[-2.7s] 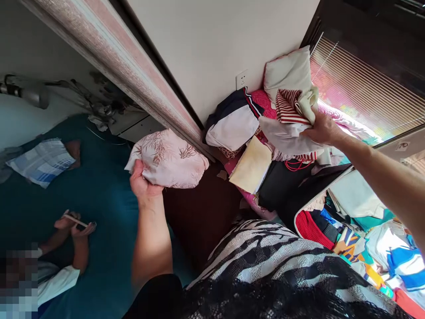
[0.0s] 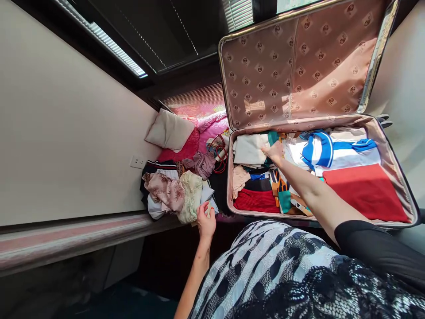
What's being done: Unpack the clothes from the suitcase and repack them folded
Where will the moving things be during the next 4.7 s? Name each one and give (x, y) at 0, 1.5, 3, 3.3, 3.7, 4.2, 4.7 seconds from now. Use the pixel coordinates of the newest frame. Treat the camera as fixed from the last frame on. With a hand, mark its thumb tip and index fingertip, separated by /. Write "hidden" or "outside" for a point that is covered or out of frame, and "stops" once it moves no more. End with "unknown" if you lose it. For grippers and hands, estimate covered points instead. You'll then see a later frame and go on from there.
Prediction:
green and white clothes bundle: (252, 149) (250, 149) (135, 178) (144, 181) (154, 184) stops
small white garment: (294, 152) (294, 156) hidden hidden (172, 175) stops
left hand: (211, 208)/(209, 202) (254, 147)/(249, 145) (105, 189)/(118, 184) unknown
right hand: (261, 146)/(270, 141) (294, 156)/(294, 150) unknown

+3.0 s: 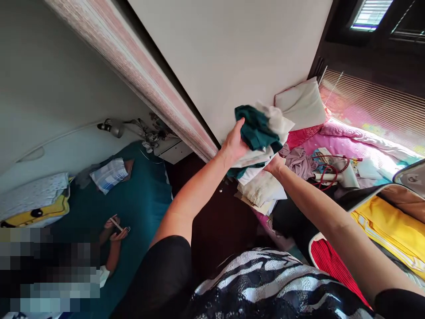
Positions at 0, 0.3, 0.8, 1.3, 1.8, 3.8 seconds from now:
green and white clothes bundle: (262, 128) (255, 133) (247, 138) stops
beige garment: (335, 230) (335, 230) (335, 230) (335, 230) (345, 226) (291, 216)

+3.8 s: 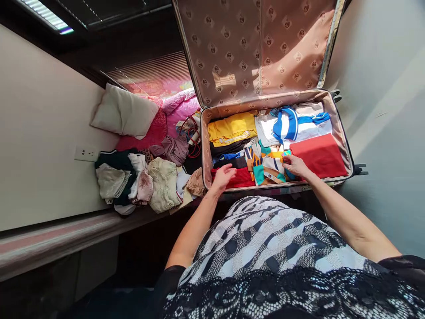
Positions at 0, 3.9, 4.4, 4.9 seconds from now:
multicolored patterned garment: (269, 165) hidden (263, 143) (261, 159)
plain red folded garment: (319, 156) hidden (269, 162) (272, 169)
blue and white shirt: (300, 126) (297, 124) (311, 105) (271, 154)
right hand: (284, 166)/(283, 161) (293, 143)/(290, 132) (315, 104)/(310, 105) (275, 175)/(260, 162)

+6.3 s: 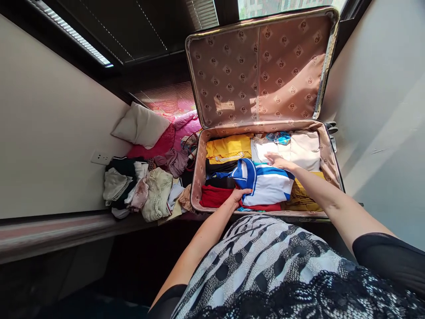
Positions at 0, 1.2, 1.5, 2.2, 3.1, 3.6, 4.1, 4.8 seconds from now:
multicolored patterned garment: hidden (241, 210) (223, 213) (221, 210) (157, 176) (104, 149) (153, 189) (151, 198)
plain red folded garment: (266, 207) (260, 206) (234, 204) (230, 199) hidden hidden hidden (154, 215)
blue and white shirt: (264, 183) (259, 181) (230, 180) (220, 181) (196, 168) (122, 164) (119, 210) (133, 177)
white folded garment: (267, 151) (270, 151) (269, 152) (266, 136) (184, 190) (99, 188) (113, 202) (125, 202)
left hand: (253, 192)/(250, 182) (248, 190)/(246, 180) (219, 191)/(220, 184) (214, 191)/(212, 187) unknown
right hand: (267, 165)/(265, 155) (280, 153)/(278, 150) (271, 169)/(271, 160) (277, 129)/(273, 134) (220, 202)/(208, 183) (160, 203)/(140, 186) (152, 213)/(141, 208) (220, 171)/(221, 163)

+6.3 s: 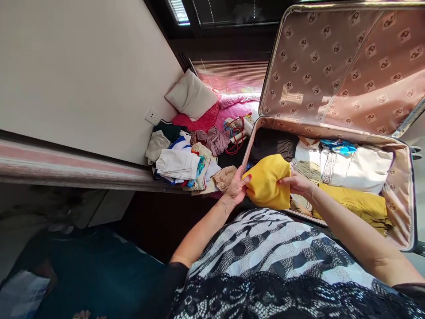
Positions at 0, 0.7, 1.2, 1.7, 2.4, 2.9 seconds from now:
bright yellow garment: (268, 182) (245, 186) (163, 157) (168, 160) stops
dark navy folded garment: (259, 173) (259, 173) (259, 173) (259, 173) (281, 178) (265, 192)
left hand: (252, 175)/(247, 164) (234, 203)/(231, 187) (151, 154)/(153, 156) (159, 164)/(152, 165) (262, 196)/(271, 176) (256, 184)/(264, 181)
right hand: (278, 185)/(273, 177) (245, 190)/(243, 186) (237, 171)/(236, 169) (284, 177)/(286, 175) (282, 186)/(289, 181) (271, 202)/(268, 198)

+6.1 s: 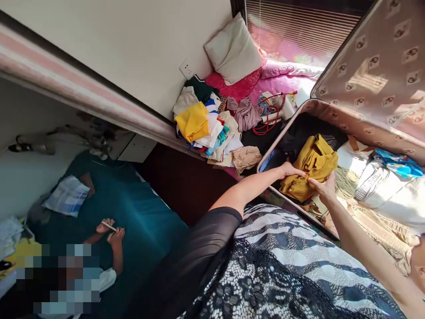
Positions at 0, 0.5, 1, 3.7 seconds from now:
mustard folded trousers: (310, 167) (300, 152) (214, 115) (205, 107)
left hand: (311, 169)/(302, 163) (290, 166)/(290, 159) (213, 133)/(219, 127) (266, 181)/(259, 181)

